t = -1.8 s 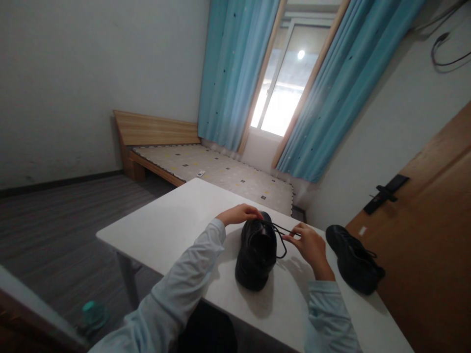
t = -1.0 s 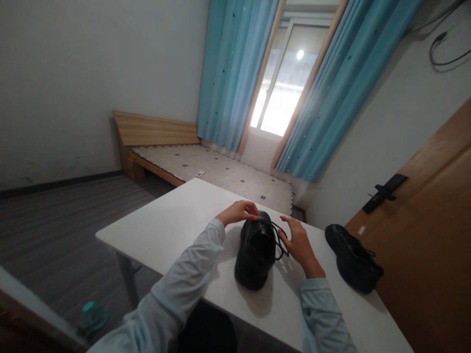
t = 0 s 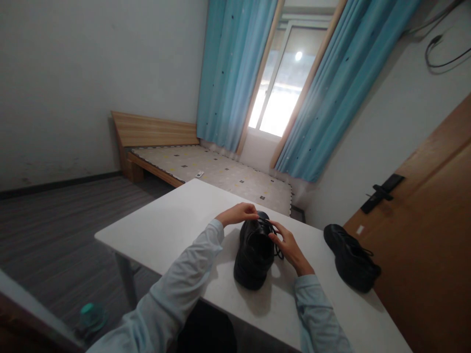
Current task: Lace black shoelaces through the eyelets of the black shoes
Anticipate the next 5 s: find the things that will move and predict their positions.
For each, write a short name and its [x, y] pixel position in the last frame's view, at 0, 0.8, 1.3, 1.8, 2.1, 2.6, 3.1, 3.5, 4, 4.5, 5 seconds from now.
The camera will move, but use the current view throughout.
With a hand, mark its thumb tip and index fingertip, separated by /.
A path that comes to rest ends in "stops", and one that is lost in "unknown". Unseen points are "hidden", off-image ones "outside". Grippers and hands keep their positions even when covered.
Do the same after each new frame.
black shoelace: [268, 227] [266, 222] [264, 222] [260, 221] [257, 215] [255, 208] [252, 201] [251, 201] [253, 208] [263, 220] [271, 222]
left hand: [260, 218]/[256, 219] [261, 215]/[256, 210] [256, 223]/[255, 215] [252, 223]/[252, 215] [251, 209]/[249, 204] [249, 195]/[244, 192] [248, 194]/[246, 190] [247, 194]/[246, 192] [259, 204]/[258, 201] [268, 226]/[267, 220] [268, 216]/[268, 217]
right hand: [268, 232]/[266, 221] [268, 233]/[266, 222] [269, 232]/[266, 222] [269, 233]/[266, 223] [269, 233]/[266, 223] [269, 233]/[267, 223] [269, 232]/[267, 223] [269, 232]/[266, 223] [268, 232]/[268, 217] [267, 230]/[263, 220] [278, 223]/[277, 226]

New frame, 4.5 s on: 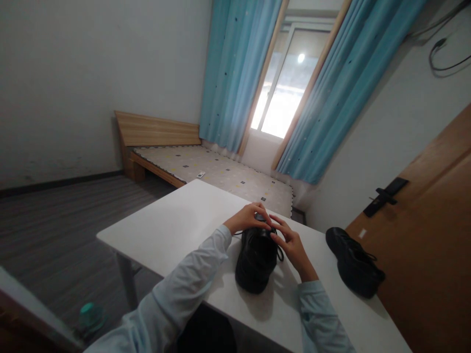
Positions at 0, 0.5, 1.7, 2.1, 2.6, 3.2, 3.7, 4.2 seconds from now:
black shoelace: [266, 223] [275, 225] [283, 240] [280, 242] [267, 212] [271, 217] [267, 226] [247, 207]
left hand: [272, 229]/[271, 223] [272, 219]/[272, 220] [256, 222]/[256, 221] [257, 218]/[255, 218] [260, 205]/[256, 206] [254, 217]/[255, 217] [246, 222]/[247, 222] [235, 199]/[236, 201]
right hand: [271, 234]/[267, 223] [282, 226]/[281, 230] [287, 224]/[289, 229] [278, 229]/[277, 221] [270, 238]/[273, 219] stops

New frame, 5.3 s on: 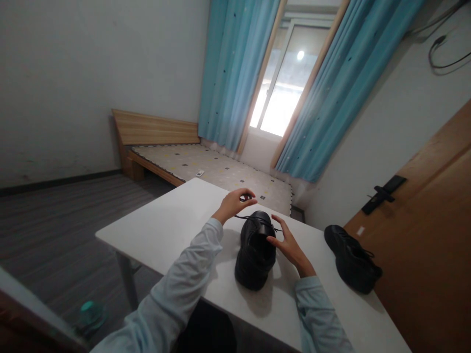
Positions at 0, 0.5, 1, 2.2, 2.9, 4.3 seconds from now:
black shoelace: [246, 208] [247, 216] [251, 202] [240, 218] [236, 203] [210, 195]
left hand: [255, 201]/[252, 199] [254, 216]/[248, 219] [251, 196]/[247, 206] [255, 208]/[247, 220] [239, 194]/[236, 195] [212, 194]/[211, 187]

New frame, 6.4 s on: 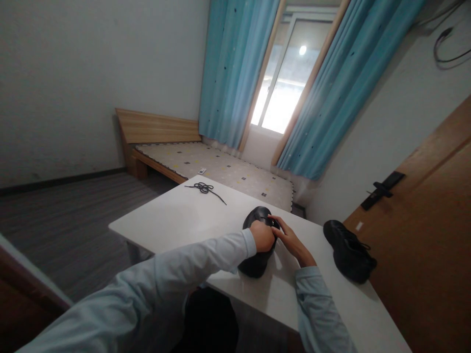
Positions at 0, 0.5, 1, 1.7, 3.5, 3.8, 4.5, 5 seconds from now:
black shoe: [258, 242] [259, 245] [258, 247] [258, 248] [260, 226] [258, 249] [257, 245] [257, 245]
gray insole: hidden hidden hidden hidden [252, 300] [240, 237] [189, 199] [186, 198]

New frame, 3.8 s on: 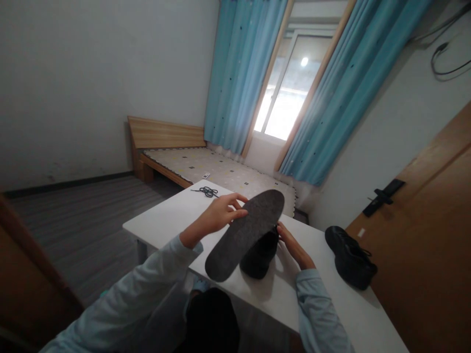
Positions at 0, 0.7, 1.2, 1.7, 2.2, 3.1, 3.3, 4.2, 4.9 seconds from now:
black shoe: [260, 249] [259, 245] [259, 245] [259, 244] [260, 245] [259, 238] [250, 225] [191, 202] [190, 201]
gray insole: [245, 233] [197, 201] [194, 201] [193, 203] [193, 203] [193, 203] [193, 203] hidden hidden
left hand: [248, 212]/[248, 204] [192, 194]/[192, 190] [191, 191]/[189, 185] [252, 195]/[254, 197] [270, 238]/[272, 228] [256, 242]/[264, 237] [241, 230]/[250, 226] [179, 206]/[185, 203] [249, 217]/[251, 211]
right hand: [277, 225]/[269, 219] [277, 226]/[269, 220] [277, 226]/[270, 220] [277, 225]/[270, 219] [277, 227]/[270, 220] [284, 223]/[279, 220] [283, 224]/[278, 223] [281, 225]/[275, 227] [278, 226]/[274, 232]

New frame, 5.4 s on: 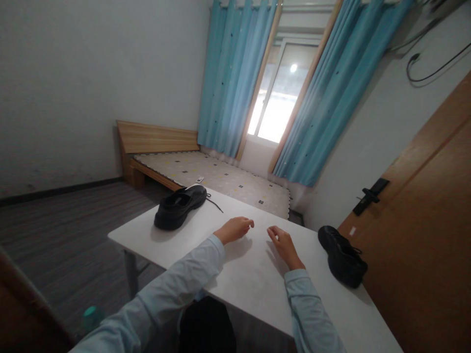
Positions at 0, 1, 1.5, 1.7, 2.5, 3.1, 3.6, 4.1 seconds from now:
black shoe: [342, 256] [338, 253] [339, 255] [337, 254] [279, 240] [258, 246] stops
black shoelace: [351, 248] [351, 248] [351, 248] [351, 248] [351, 248] [351, 248] [351, 248] [260, 229]
left hand: [248, 228]/[253, 228] [244, 230]/[250, 231] [244, 230]/[249, 231] [244, 229]/[249, 231] [245, 227]/[250, 227] [256, 223]/[258, 219] [258, 235]/[264, 228] [256, 235]/[264, 228]
right hand: [268, 230]/[266, 234] [340, 262]/[342, 252] [342, 260]/[345, 255] [339, 254]/[342, 250] [275, 245]/[273, 244] [250, 252]/[252, 251] [256, 247]/[253, 246] [258, 236]/[263, 237]

